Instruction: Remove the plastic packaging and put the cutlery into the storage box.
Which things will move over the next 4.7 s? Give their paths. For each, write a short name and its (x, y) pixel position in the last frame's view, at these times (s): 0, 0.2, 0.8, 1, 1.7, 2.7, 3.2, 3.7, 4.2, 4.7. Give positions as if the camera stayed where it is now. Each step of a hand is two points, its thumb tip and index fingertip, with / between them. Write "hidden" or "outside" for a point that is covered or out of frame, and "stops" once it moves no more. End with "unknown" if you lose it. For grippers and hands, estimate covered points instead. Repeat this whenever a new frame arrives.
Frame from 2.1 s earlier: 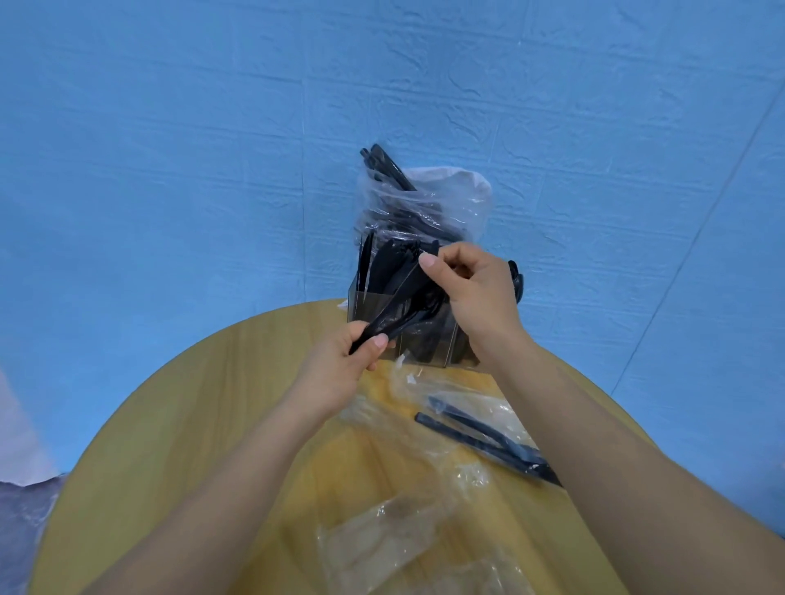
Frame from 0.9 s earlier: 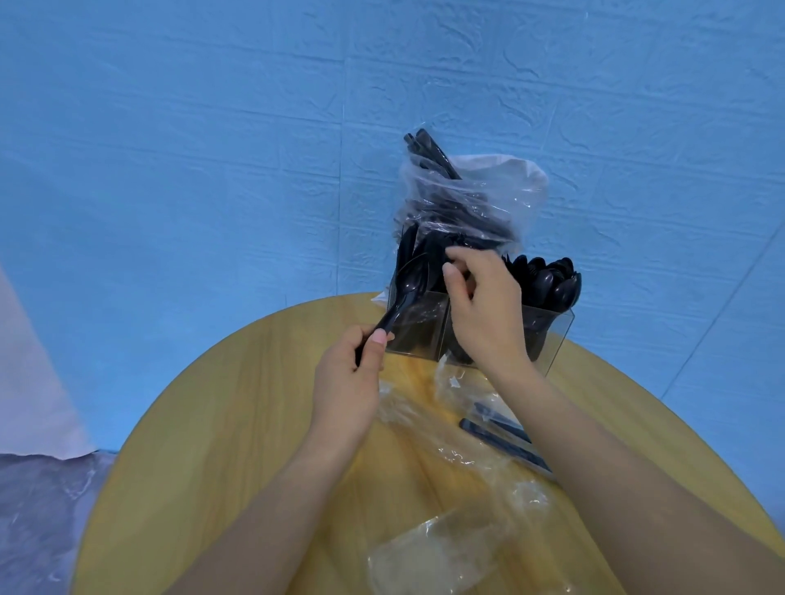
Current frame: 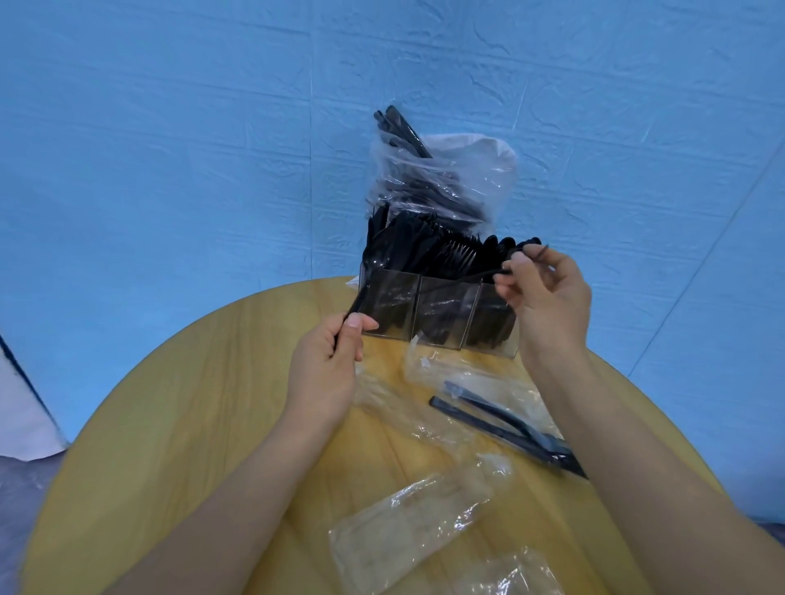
black plastic fork: (481, 274) (517, 253) (457, 259) hidden hidden hidden hidden hidden hidden hidden
black plastic spoon: (361, 298) (363, 296) (371, 292) (380, 290) (498, 304) (516, 267) hidden hidden hidden hidden
black plastic knife: (497, 431) (497, 431) (497, 431) (497, 431) (497, 431) (497, 431) (497, 431) (462, 415) (489, 429) (502, 392)
black plastic fork: (513, 421) (513, 421) (513, 421) (513, 421) (513, 421) (513, 421) (513, 421) (485, 407) (499, 434) (514, 400)
black plastic spoon: (515, 423) (515, 423) (515, 423) (515, 423) (515, 423) (515, 423) (515, 423) (488, 408) (499, 434) (513, 400)
clear plastic wrapper: (509, 426) (509, 426) (509, 426) (509, 426) (509, 426) (509, 426) (509, 426) (471, 409) (486, 429) (493, 384)
left hand: (349, 312)/(376, 323) (351, 312)/(377, 324) (356, 314)/(383, 327) (364, 315)/(390, 329) (457, 319)/(476, 300) (461, 318)/(482, 268) (446, 365)/(456, 344) (434, 406)/(441, 360) (431, 403)/(418, 370) (427, 347)/(425, 335)
right hand: (515, 254)/(522, 249) (540, 235)/(559, 230) (448, 264)/(461, 242) (430, 248)/(425, 232) (538, 287)/(537, 265) (514, 264)/(522, 260) (488, 365)/(492, 370) (470, 408)/(465, 373) (488, 437)/(491, 416) (508, 398)/(508, 389)

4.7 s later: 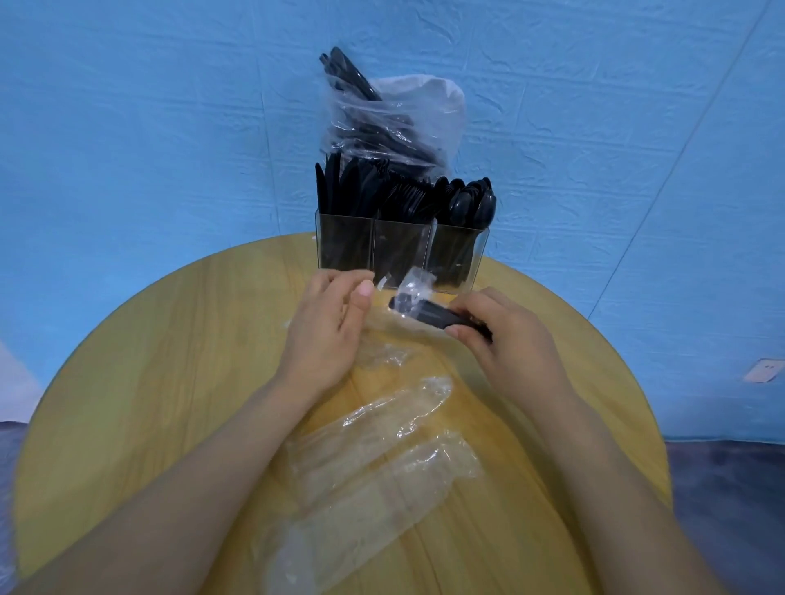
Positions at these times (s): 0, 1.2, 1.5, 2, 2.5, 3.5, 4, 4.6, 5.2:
black plastic knife: (444, 318) (419, 327) (417, 330) (410, 324) (417, 324) (402, 309) (417, 306) (351, 273) (414, 305)
black plastic fork: (444, 317) (418, 324) (416, 328) (409, 322) (416, 322) (401, 306) (416, 302) (350, 272) (417, 297)
black plastic spoon: (444, 317) (418, 324) (416, 328) (409, 322) (416, 322) (401, 306) (416, 301) (352, 270) (417, 295)
clear plastic wrapper: (429, 307) (411, 318) (409, 323) (394, 308) (409, 315) (427, 300) (440, 294) (494, 275) (443, 347)
left hand: (369, 277)/(374, 272) (400, 309)/(382, 308) (380, 295)/(369, 305) (322, 274)/(339, 286) (373, 301)/(366, 286) (373, 315)/(371, 310) (368, 300)/(379, 294) (320, 276)/(326, 272) (379, 300)/(389, 293)
right hand: (449, 322)/(449, 314) (422, 325)/(419, 317) (421, 329)/(417, 318) (416, 328)/(414, 316) (428, 328)/(427, 315) (467, 294)/(469, 295) (516, 286)/(515, 290) (573, 293)/(571, 288) (455, 277)/(456, 265)

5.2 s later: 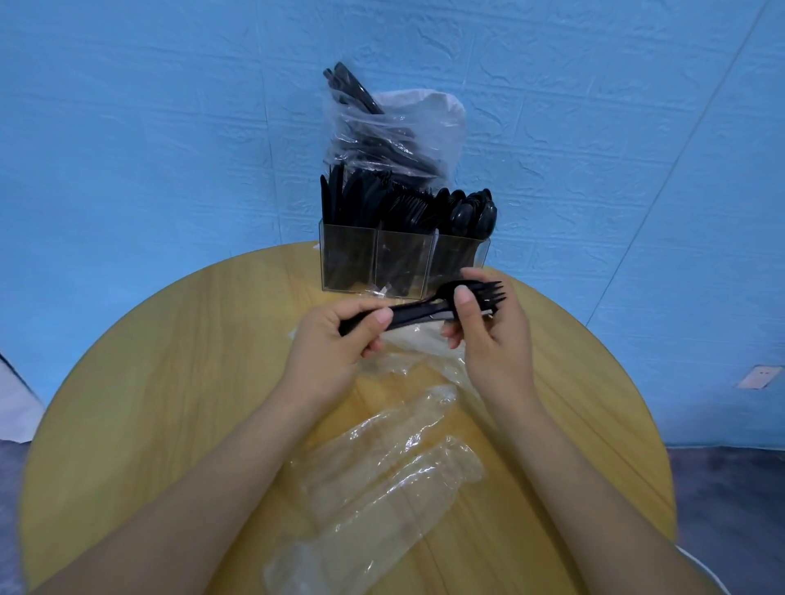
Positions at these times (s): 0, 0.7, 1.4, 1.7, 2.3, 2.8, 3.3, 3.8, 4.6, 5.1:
black plastic knife: (420, 315) (431, 284) (368, 197) hidden hidden hidden hidden hidden hidden hidden
black plastic fork: (423, 308) (380, 276) (300, 231) (308, 238) (394, 261) (412, 224) (428, 188) (403, 199) hidden hidden
black plastic spoon: (423, 305) (382, 272) (294, 231) (302, 233) (365, 249) (357, 220) (344, 232) (350, 234) (466, 228) (518, 192)
left hand: (384, 311)/(395, 304) (358, 292)/(374, 301) (288, 262)/(310, 264) (290, 261)/(316, 282) (347, 271)/(360, 291) (351, 244)/(367, 266) (329, 254)/(351, 264) (333, 255)/(355, 266) (434, 244)/(439, 225) (436, 262)/(451, 222)
right hand: (460, 287)/(460, 276) (467, 259)/(476, 248) (384, 167)/(389, 172) (357, 197)/(359, 176) (432, 224)/(441, 232) (449, 185)/(459, 181) (431, 156)/(453, 159) (390, 200)/(400, 184) (512, 201)/(522, 199) (555, 162)/(566, 147)

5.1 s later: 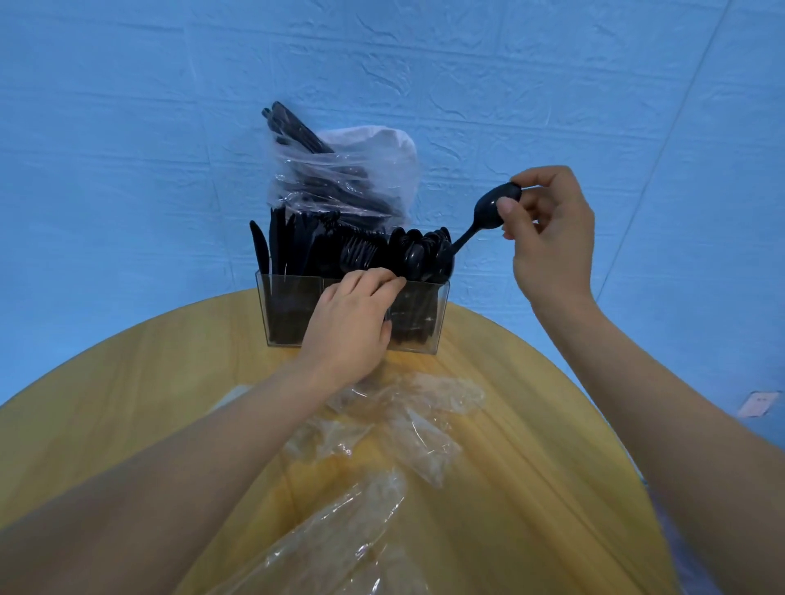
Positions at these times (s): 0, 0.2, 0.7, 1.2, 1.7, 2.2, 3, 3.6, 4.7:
black plastic spoon: (470, 233) (444, 244) (430, 258) hidden hidden hidden hidden hidden hidden
clear plastic wrapper: (420, 437) (420, 437) (420, 437) (377, 409) (360, 397) (350, 370) (175, 376) (186, 372) (366, 447)
clear plastic wrapper: (442, 393) (442, 393) (442, 393) (368, 387) (361, 396) (351, 373) (161, 384) (170, 379) hidden
clear plastic wrapper: (325, 436) (325, 436) (325, 436) (327, 410) (345, 402) (335, 371) (170, 380) (178, 380) hidden
clear plastic wrapper: (321, 534) (321, 534) (321, 534) (321, 534) (321, 534) (321, 534) (269, 485) (308, 488) (379, 450)
clear plastic wrapper: (380, 573) (380, 573) (380, 573) (380, 573) (380, 573) (380, 573) (302, 560) (382, 561) (373, 487)
left hand: (389, 312)/(404, 266) (387, 306)/(404, 264) (389, 313)/(405, 266) (320, 416)/(335, 357) (346, 415)/(362, 351) (294, 386)/(286, 398) (74, 458)/(89, 471) (97, 463)/(115, 465) (399, 525)/(411, 578)
right hand: (507, 199)/(517, 183) (468, 223)/(472, 207) (433, 270)/(428, 237) (354, 408)/(390, 346) (368, 418)/(356, 389) (378, 415)/(392, 350) (288, 540)/(294, 544) outside/(294, 442) (336, 431)/(333, 468)

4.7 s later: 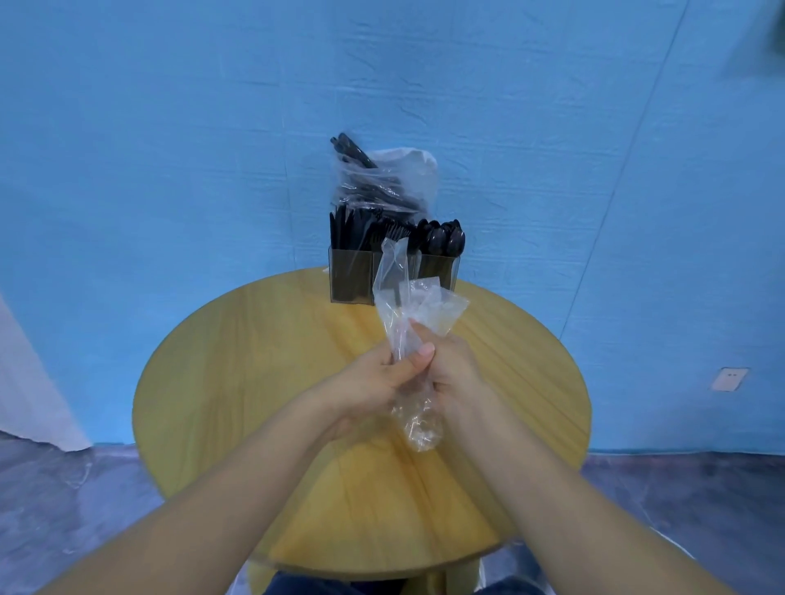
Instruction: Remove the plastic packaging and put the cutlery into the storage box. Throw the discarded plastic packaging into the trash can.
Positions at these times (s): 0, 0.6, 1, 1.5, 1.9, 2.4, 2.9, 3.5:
clear plastic wrapper: (411, 337) (398, 335) (407, 375) (448, 354) (620, 382) (749, 557) (648, 573) (590, 567)
clear plastic wrapper: (417, 343) (400, 341) (407, 374) (449, 354) (617, 382) (749, 557) (646, 573) (588, 568)
clear plastic wrapper: (417, 350) (397, 347) (408, 373) (450, 354) (615, 383) (739, 558) (636, 576) (578, 572)
grey trash can lid: (615, 562) (615, 562) (615, 562) (615, 562) (615, 562) (615, 562) (615, 562) (632, 527)
left hand: (434, 344)/(439, 368) (416, 367)/(411, 369) (427, 384)/(415, 372) (455, 328)/(449, 322) (609, 331)/(601, 334) (674, 539)/(688, 535) (599, 559)/(599, 544) (586, 557)/(604, 530)
right hand: (397, 321)/(396, 339) (440, 362)/(406, 289) (425, 379)/(432, 366) (441, 324)/(433, 325) (632, 370)/(633, 354) (782, 547)/outside (676, 559)/(694, 559) (613, 593)/(614, 577)

